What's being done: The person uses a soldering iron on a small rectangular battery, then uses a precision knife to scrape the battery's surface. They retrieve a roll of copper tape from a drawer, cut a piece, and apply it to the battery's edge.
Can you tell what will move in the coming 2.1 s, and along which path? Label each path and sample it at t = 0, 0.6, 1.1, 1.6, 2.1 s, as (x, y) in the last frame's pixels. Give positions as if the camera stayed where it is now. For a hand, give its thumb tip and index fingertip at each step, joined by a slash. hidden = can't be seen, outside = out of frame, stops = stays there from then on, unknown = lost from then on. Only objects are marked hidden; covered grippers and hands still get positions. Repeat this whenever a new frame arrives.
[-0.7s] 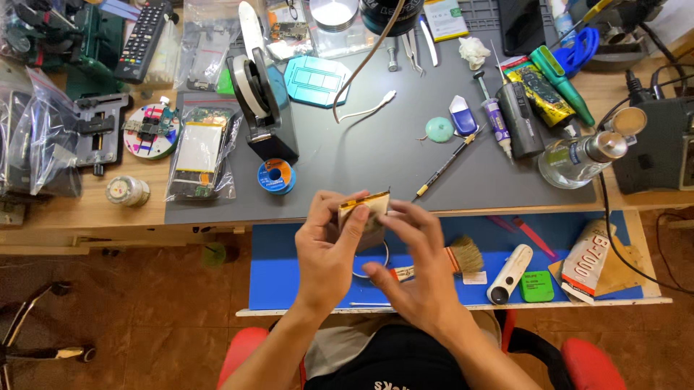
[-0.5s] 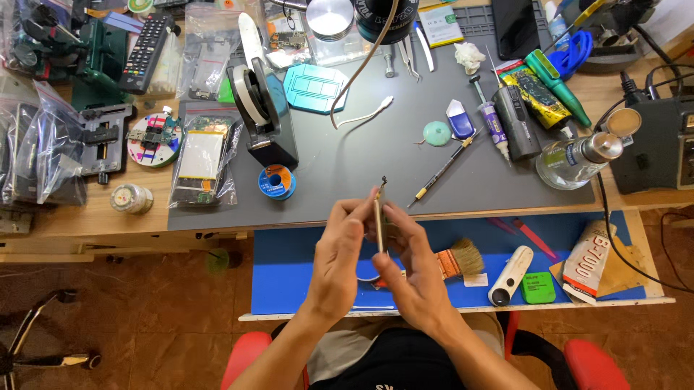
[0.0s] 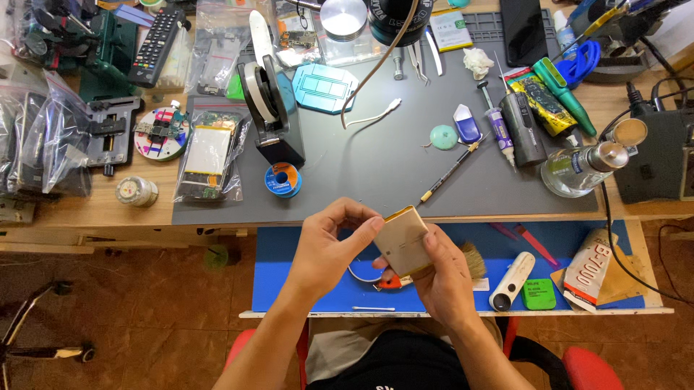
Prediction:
small rectangular silver battery: (402, 243) (385, 198) (386, 174) (380, 158) (378, 151)
left hand: (379, 221)/(378, 223) (373, 194)/(373, 194) (379, 175)/(377, 174) (372, 157)/(363, 147) (371, 148)/(367, 146)
right hand: (428, 236)/(399, 230) (395, 200)/(394, 192) (394, 174)/(396, 169) (392, 155)/(392, 152) (389, 150)/(390, 143)

